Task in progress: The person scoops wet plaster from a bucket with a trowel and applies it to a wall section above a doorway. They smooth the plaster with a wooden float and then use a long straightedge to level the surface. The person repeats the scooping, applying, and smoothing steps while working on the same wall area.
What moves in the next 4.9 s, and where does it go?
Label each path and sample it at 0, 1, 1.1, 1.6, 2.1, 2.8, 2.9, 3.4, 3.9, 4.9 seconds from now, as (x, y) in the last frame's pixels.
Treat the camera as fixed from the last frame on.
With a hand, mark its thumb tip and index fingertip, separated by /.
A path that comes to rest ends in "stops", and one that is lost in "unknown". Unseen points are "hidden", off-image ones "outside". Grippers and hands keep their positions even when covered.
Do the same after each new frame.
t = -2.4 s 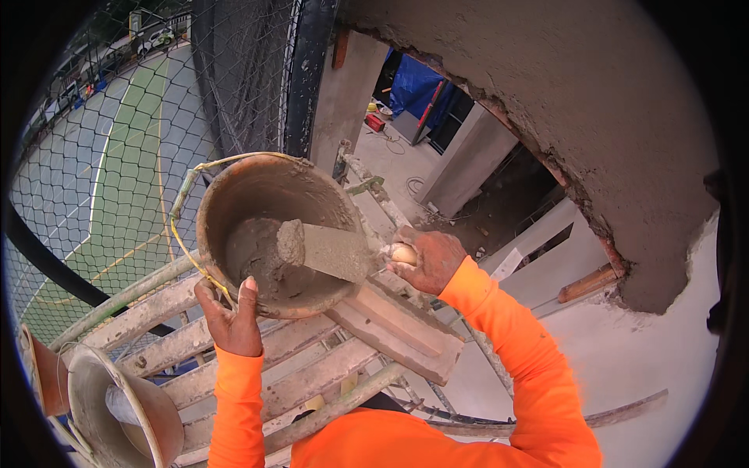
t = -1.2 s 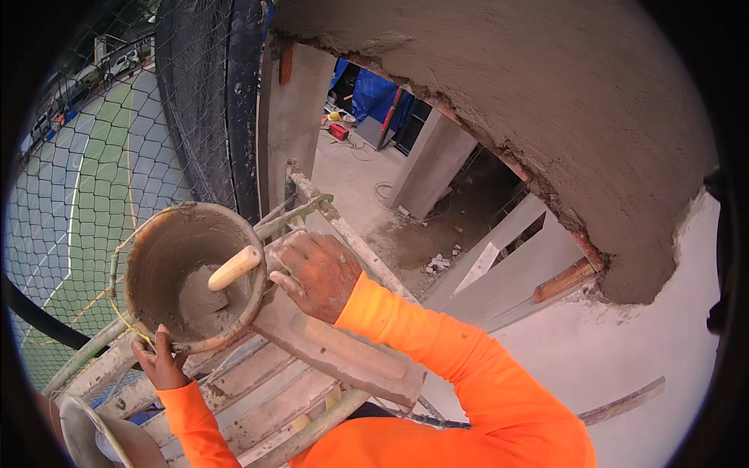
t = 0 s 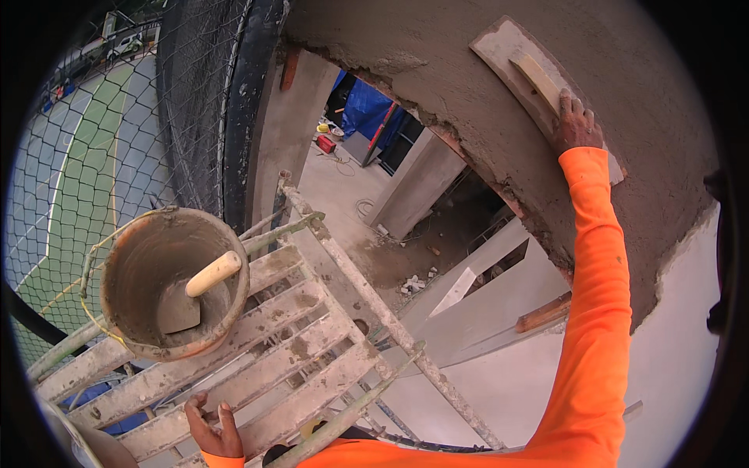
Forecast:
rectangular wooden float: (548, 96) (447, 43) (431, 56) (436, 55) (538, 105) (578, 179) (581, 168) (603, 204) (631, 150) (320, 350)
left hand: (221, 407)/(205, 395) (246, 401)/(234, 395) (255, 402)/(243, 394) (237, 407)/(227, 401) (224, 392)/(218, 386) (218, 383)/(213, 378) (222, 377)/(217, 371) (189, 381)/(187, 379) (233, 375)/(229, 372) (126, 329)/(126, 318)
right hand: (560, 118)/(564, 92) (454, 44)/(441, 24) (436, 52)/(421, 32) (443, 59)/(429, 35) (560, 130)/(553, 89) (599, 214)/(598, 172) (598, 205)/(600, 164) (613, 243)/(627, 206) (624, 165)/(639, 134) (328, 364)/(331, 341)

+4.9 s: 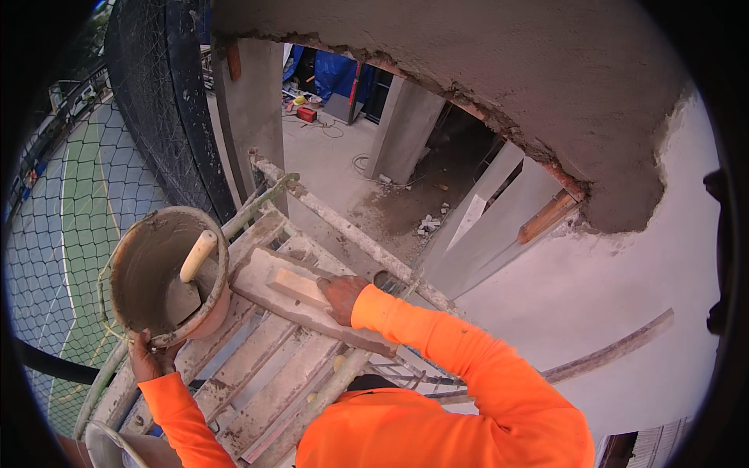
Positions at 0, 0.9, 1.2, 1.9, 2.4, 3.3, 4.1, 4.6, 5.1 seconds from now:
plaster bucket with yellow wire handle: (171, 277) (193, 325) (195, 322) (190, 311) (184, 298) (197, 316) (183, 297) (197, 314) (198, 305)
metal trowel with wooden handle: (190, 274) (247, 272) (267, 317) (279, 289) (431, 169) (240, 321) (330, 209) (253, 313) (256, 300)
rectangular wooden float: (311, 298) (334, 328) stops
left hand: (143, 330)/(142, 322) (206, 383)/(177, 360) (211, 383)/(170, 358) (181, 376)/(161, 358) (171, 367)/(150, 356) (216, 381)/(176, 360) (173, 372)/(152, 358) (219, 376)/(178, 356) (180, 371)/(153, 352)
right hand: (328, 312)/(327, 289) (263, 288)/(257, 277) (278, 321)/(287, 310) (293, 286)/(300, 275) (435, 176)/(430, 188) (252, 318)/(261, 307) (345, 214)/(352, 216) (269, 313)/(266, 302) (273, 302)/(283, 288)

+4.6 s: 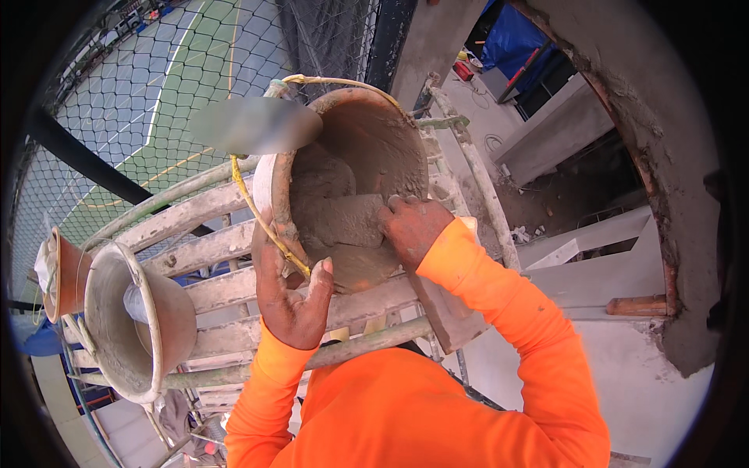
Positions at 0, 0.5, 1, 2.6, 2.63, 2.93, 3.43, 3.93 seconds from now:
plaster bucket with yellow wire handle: (345, 190) (330, 181) (319, 173) (331, 173) (332, 174) (340, 181) (351, 193) (335, 184)
metal trowel with wooden handle: (377, 220) (455, 218) (613, 257) (578, 298) (556, 293) (429, 256) (391, 252) (471, 276)
left hand: (320, 266)/(287, 221) (272, 237)/(247, 202) (257, 221)/(238, 190) (267, 220)/(252, 186) (269, 222)/(253, 186) (281, 228)/(258, 192) (303, 257)/(279, 211) (278, 237)/(264, 204)
right hand: (396, 230)/(398, 218) (429, 225)/(439, 217) (598, 263)/(583, 264) (567, 292)/(551, 294) (535, 286)/(519, 291) (402, 244)/(410, 241) (378, 242)/(386, 238) (462, 278)/(470, 270)

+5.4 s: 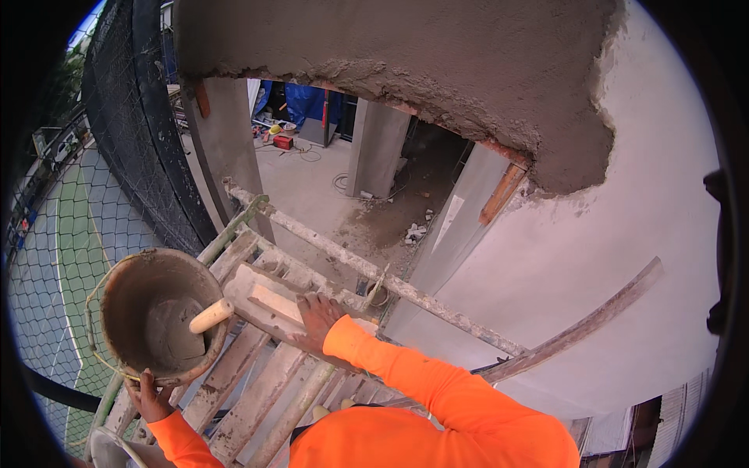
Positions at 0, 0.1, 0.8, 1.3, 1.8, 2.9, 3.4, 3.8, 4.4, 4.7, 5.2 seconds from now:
rectangular wooden float: (293, 314) (292, 311) (581, 172) (528, 93) (568, 131) (529, 99) (505, 116) (550, 150) (426, 44) (353, 47) (418, 41)
left hand: (142, 370)/(134, 363) (134, 365)/(129, 358) (114, 365)/(119, 359) (107, 370)/(111, 365) unknown
right hand: (293, 319)/(300, 296) (298, 326)/(304, 304) (563, 206)/(581, 207) (526, 91)/(550, 81) (565, 167)/(584, 163) (553, 135)/(559, 113) (536, 145)/(531, 125) (574, 194)/(579, 173) (448, 61)/(442, 43) (368, 47)/(349, 32) (449, 56)/(441, 32)

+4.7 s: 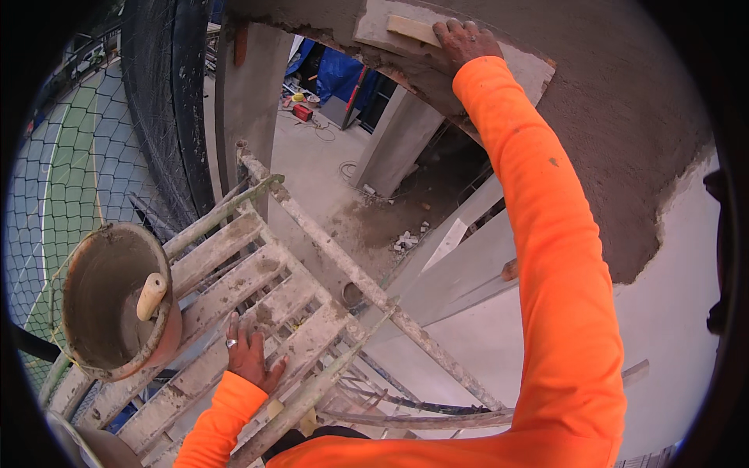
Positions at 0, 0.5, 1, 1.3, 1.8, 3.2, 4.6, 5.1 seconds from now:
rectangular wooden float: (451, 49) (530, 79) (576, 184) (576, 198) (551, 178) (477, 100) (573, 175) (543, 184)
left hand: (280, 362)/(258, 336) (218, 422)/(196, 401) (218, 404)/(201, 382) (217, 382)/(196, 359) (224, 408)/(210, 392) (234, 423)/(225, 409) (339, 399)/(335, 380) (291, 398)/(284, 383)
right hand: (463, 56)/(450, 31) (550, 107)/(553, 79) (593, 223)/(600, 196) (593, 246)/(602, 227) (575, 214)/(575, 193) (468, 99)/(469, 82) (566, 184)/(575, 167) (540, 197)/(545, 179)

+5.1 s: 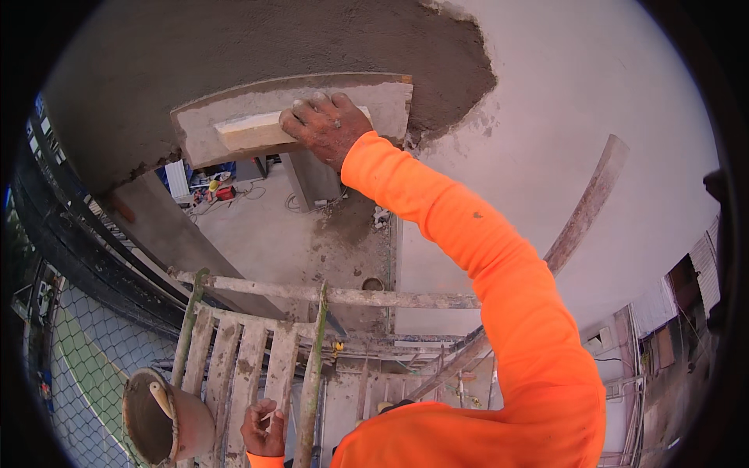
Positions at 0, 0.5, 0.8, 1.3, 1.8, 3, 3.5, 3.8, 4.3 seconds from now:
metal trowel with wooden handle: (164, 405) (164, 405) (164, 405) (164, 405) (164, 405) (164, 405) (164, 405) (164, 405) (212, 429)
rectangular wooden float: (293, 119) (300, 101) (238, 114) (419, 82) (430, 85) (322, 237) (271, 368) (262, 380) (271, 361)
left hand: (280, 412)/(271, 404) (277, 407)/(267, 398) (297, 408)/(284, 396) (289, 426)/(280, 420) (274, 423)/(266, 416) (223, 466)/(222, 460) outside/(167, 464) (163, 459)/(167, 455) outside
right hand: (304, 128)/(288, 116) (294, 112)/(285, 100) (231, 126)/(222, 117) (464, 99)/(443, 77) (475, 103)/(458, 79) (357, 255)/(347, 228) (281, 378)/(267, 356) (260, 385)/(250, 358) (217, 419)/(217, 394)

